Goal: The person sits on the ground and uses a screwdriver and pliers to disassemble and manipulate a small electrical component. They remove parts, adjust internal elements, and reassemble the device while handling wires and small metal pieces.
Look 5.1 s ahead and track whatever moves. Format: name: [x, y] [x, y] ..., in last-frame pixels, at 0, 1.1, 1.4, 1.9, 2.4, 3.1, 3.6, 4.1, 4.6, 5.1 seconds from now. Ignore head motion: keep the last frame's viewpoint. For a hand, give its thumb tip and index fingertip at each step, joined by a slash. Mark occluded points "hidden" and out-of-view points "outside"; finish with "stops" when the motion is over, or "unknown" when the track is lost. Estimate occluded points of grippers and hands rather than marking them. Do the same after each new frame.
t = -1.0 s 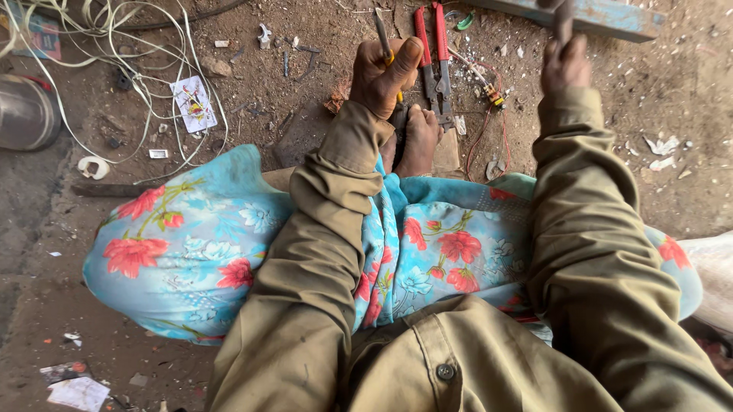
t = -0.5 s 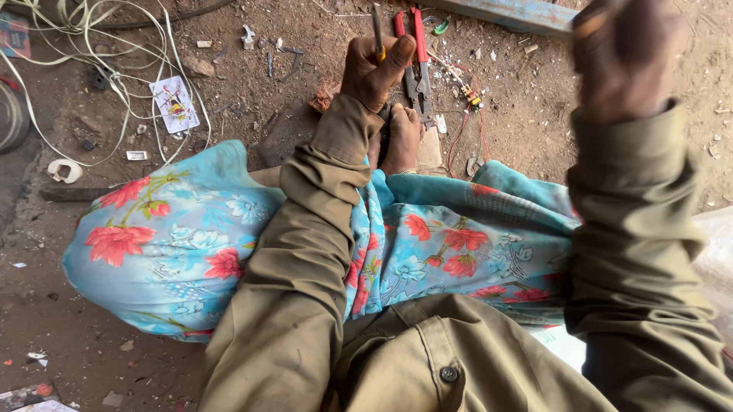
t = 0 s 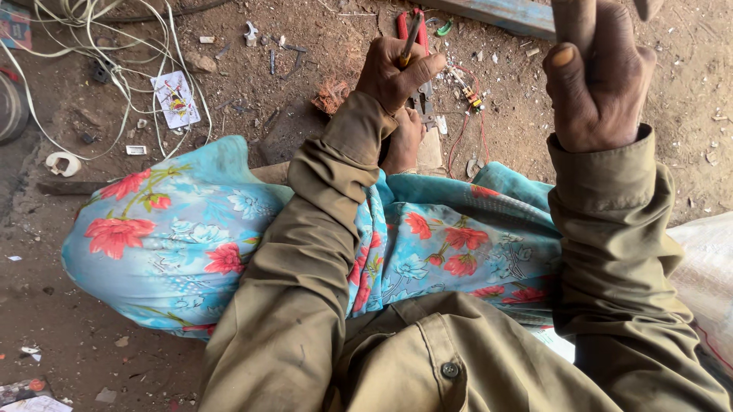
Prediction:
claw hammer with wooden handle: [576, 29] [560, 27] [576, 5] [528, 45] [552, 30] outside [701, 8] [520, 61] [466, 72] [555, 17]
yellow-handled screwdriver: [405, 56] [399, 53] [402, 58] [416, 63] [412, 60] [425, 59] [429, 62] [425, 64] [423, 72] [384, 43]
left hand: [443, 63]/[410, 85] [432, 54]/[403, 83] [434, 61]/[410, 89] [442, 61]/[411, 86] [440, 58]/[409, 85] [451, 58]/[422, 82] [453, 63]/[428, 83] [448, 62]/[424, 85] [438, 64]/[413, 90] [414, 38]/[395, 69]
right hand: [558, 46]/[560, 2] [543, 45]/outside [564, 27]/outside [533, 72]/[522, 25] [549, 76]/[519, 18] [621, 86]/[622, 2] [606, 81]/outside [555, 87]/[543, 34] [511, 94]/[522, 75] [564, 44]/[556, 0]

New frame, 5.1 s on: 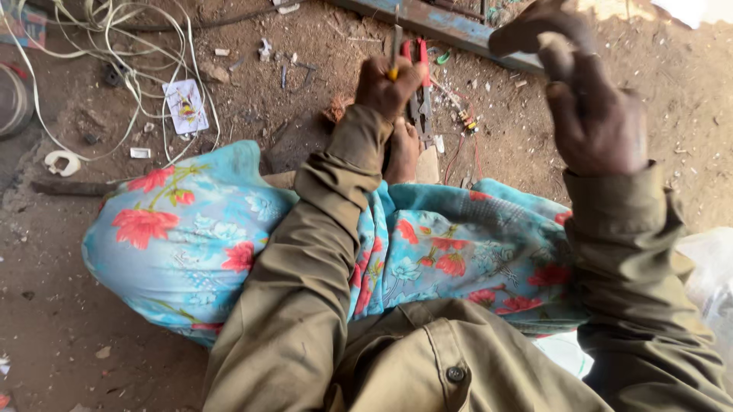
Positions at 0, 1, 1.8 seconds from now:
claw hammer with wooden handle: [555, 57] [473, 93] [476, 95]
yellow-handled screwdriver: [394, 69] [412, 86] [394, 81]
left hand: [422, 66]/[402, 93] [434, 88]/[408, 103] [429, 64]/[416, 93]
right hand: [562, 79]/[556, 44] [476, 106]/[484, 96] [480, 109]/[487, 97]

